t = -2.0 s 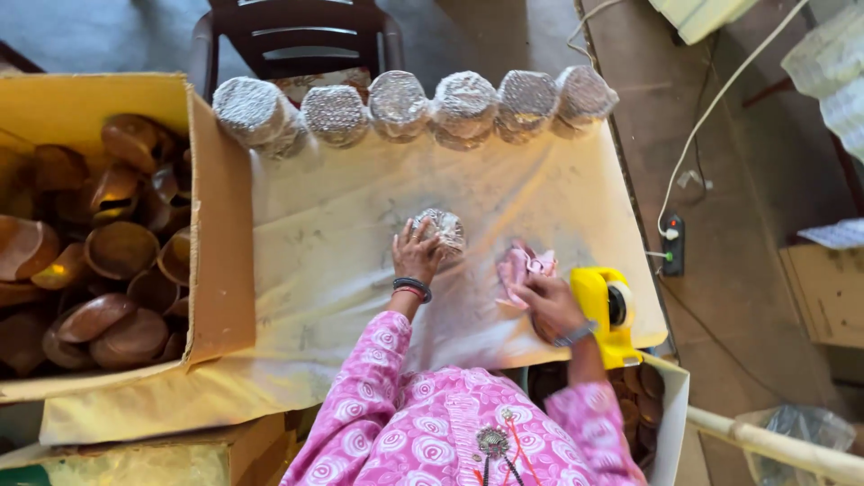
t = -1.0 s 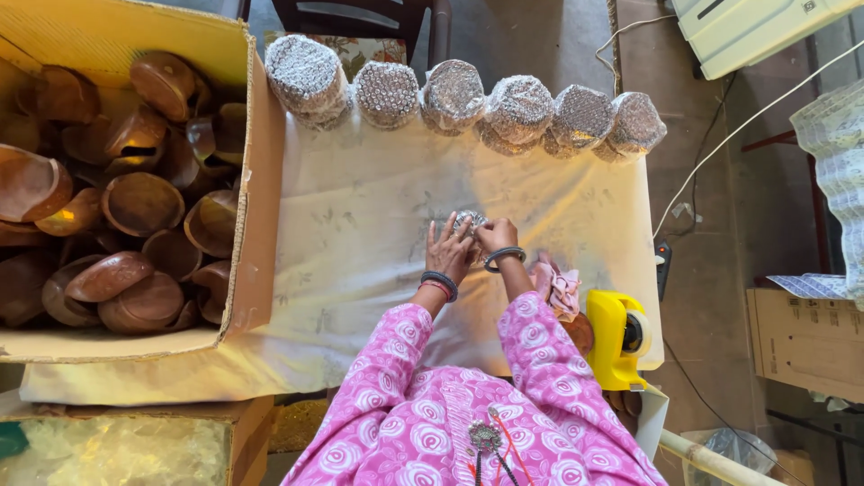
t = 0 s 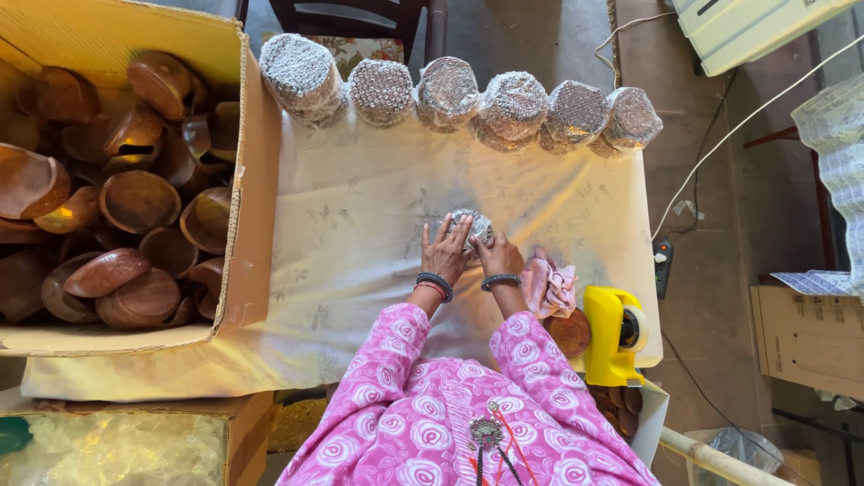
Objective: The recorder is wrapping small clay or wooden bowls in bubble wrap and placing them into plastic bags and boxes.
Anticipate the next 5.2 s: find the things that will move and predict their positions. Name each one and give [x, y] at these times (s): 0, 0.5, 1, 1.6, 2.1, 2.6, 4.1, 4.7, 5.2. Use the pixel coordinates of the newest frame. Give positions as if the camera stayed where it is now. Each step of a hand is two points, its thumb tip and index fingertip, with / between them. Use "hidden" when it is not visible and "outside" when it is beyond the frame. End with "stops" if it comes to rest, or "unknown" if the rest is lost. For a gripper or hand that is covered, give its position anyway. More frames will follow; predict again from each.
left hand: [474, 251]/[470, 216] [469, 254]/[465, 214] [439, 233]/[433, 209] [466, 266]/[459, 231] [452, 258]/[453, 239] [455, 254]/[455, 233] [461, 257]/[463, 236] stops
right hand: [471, 239]/[492, 245] [478, 245]/[487, 228] [469, 250]/[460, 234] [469, 250]/[463, 232] [540, 322]/[542, 314] [628, 355]/[628, 352] [593, 372]/[600, 383] [467, 231]/[474, 237] [470, 236]/[479, 237]

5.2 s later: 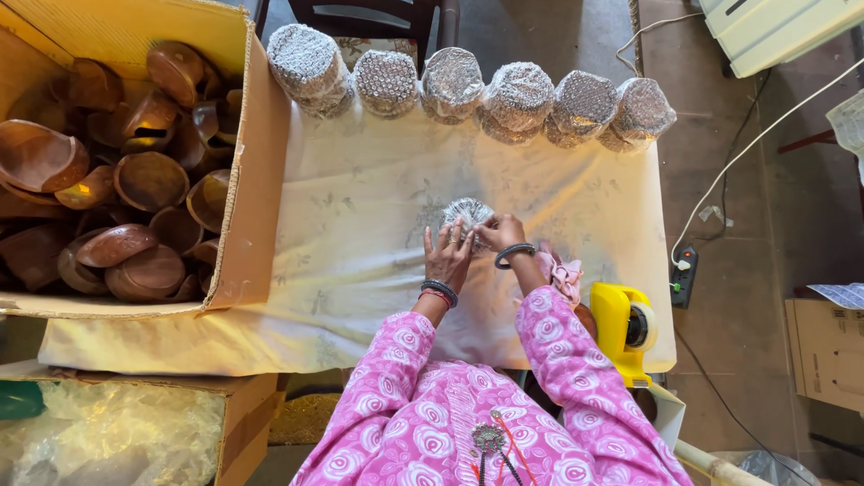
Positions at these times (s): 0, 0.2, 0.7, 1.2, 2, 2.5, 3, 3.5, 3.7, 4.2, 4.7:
right hand: [475, 226]/[484, 227] [481, 229]/[489, 232] [478, 231]/[491, 231] [520, 296]/[527, 303] [663, 380]/[666, 380] [481, 263]/[488, 258] [473, 250]/[476, 255] [471, 246]/[477, 246] [478, 251]/[479, 248] [679, 370]/[676, 367] [624, 360]/[623, 359]

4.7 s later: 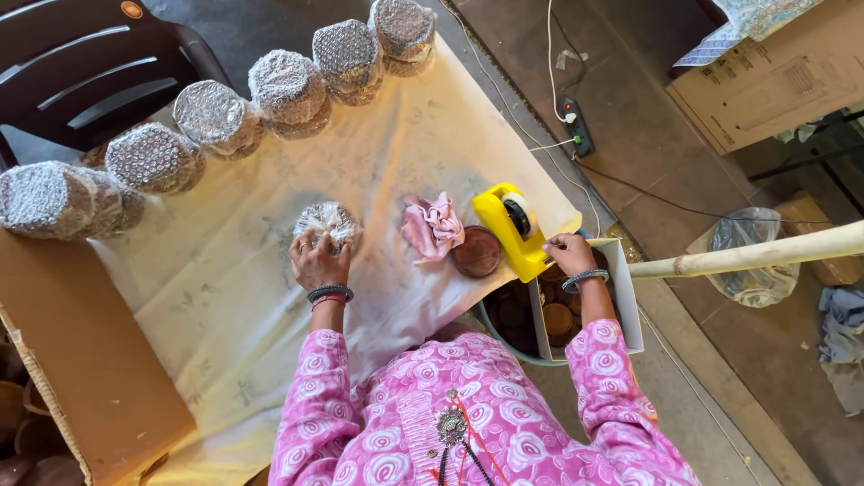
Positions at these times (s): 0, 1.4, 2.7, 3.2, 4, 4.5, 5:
bubble-wrapped bowl: [325, 231] [323, 222] [312, 224] stops
right hand: [543, 247]/[544, 246] [538, 283]/[527, 280] [363, 244]/[367, 235] [368, 248]/[368, 243] [355, 229]/[349, 225] [361, 244]/[341, 234] [370, 232]/[363, 226]

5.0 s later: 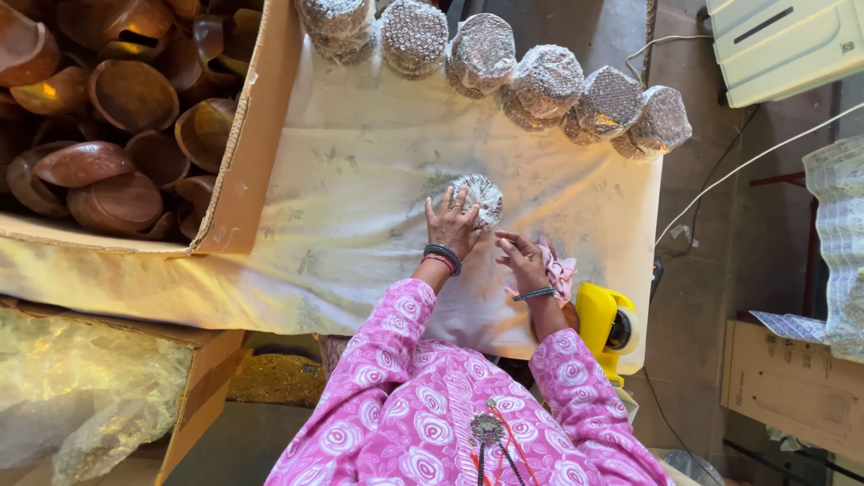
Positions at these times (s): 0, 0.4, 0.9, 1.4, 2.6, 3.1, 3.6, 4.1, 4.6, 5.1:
left hand: [480, 232]/[477, 206] [481, 234]/[479, 206] [479, 233]/[478, 207] [478, 231]/[478, 208] [475, 255]/[483, 245] [494, 265]/[494, 260] [497, 267]/[494, 263] [491, 259]/[490, 265] [476, 254]/[475, 257] [492, 278]/[494, 284]
right hand: [502, 243]/[498, 232] [512, 245]/[508, 232] [487, 230]/[495, 191] [479, 226]/[501, 188] [520, 278]/[495, 266] [528, 282]/[501, 270] [528, 284]/[501, 273] [497, 317]/[505, 278] [516, 284]/[516, 271] [501, 292]/[505, 277]

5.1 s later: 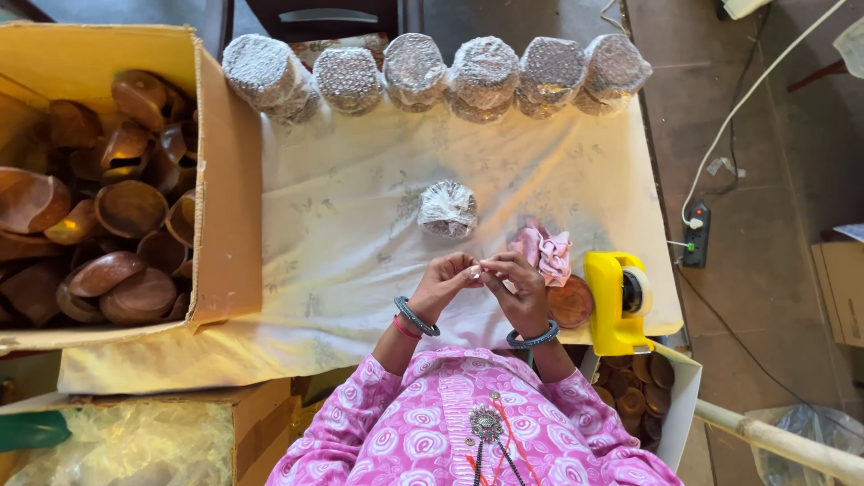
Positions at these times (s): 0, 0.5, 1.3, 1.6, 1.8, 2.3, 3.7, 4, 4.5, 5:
left hand: [474, 267]/[479, 271] [465, 258]/[478, 266] [431, 259]/[441, 261] [431, 259]/[441, 262] [430, 259]/[440, 262] [427, 261]/[435, 264] [420, 269]/[428, 271] [416, 216]/[410, 200] [434, 232]/[426, 209] [435, 241]/[435, 232]
right hand: [484, 277]/[483, 262] [534, 266]/[530, 263] [725, 212]/[714, 214] [706, 224]/[705, 228] [700, 234]/[709, 237] [731, 255]/[739, 255] [680, 304]/[678, 302] [671, 303]/[675, 301] [677, 315]/[669, 322] [663, 339]/[663, 336]

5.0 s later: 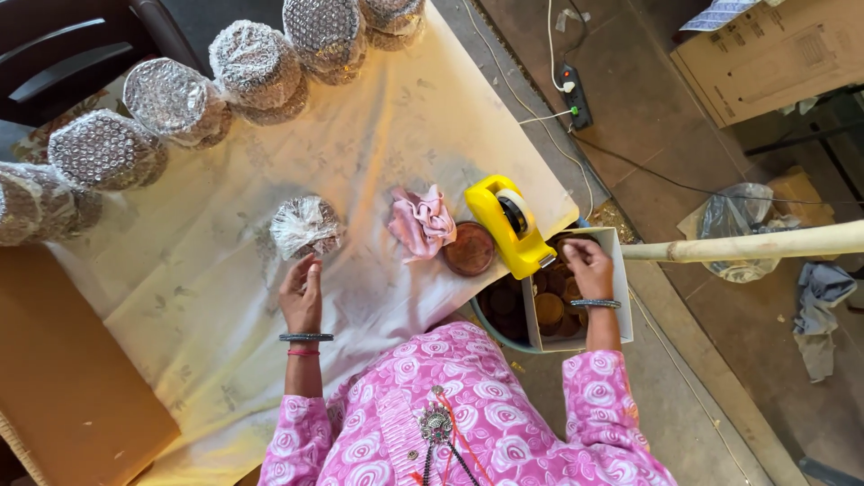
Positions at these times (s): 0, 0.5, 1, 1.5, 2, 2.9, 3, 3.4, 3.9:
bubble-wrapped bowl: [306, 228] [306, 228] [306, 228] [306, 228] [306, 228] [306, 211] stops
left hand: [314, 266]/[311, 256] [327, 272]/[326, 264] [324, 279]/[325, 271] [318, 286]/[319, 278] [310, 293]/[313, 285] [349, 217]/[299, 203] [348, 219]/[304, 202] stops
right hand: [568, 246]/[568, 242] [548, 244]/[547, 247] [569, 277]/[567, 281] [567, 288]/[575, 293] [438, 261]/[442, 253] [397, 225]/[400, 216] [392, 227]/[394, 218] [365, 233]/[367, 222] [345, 223]/[342, 215]

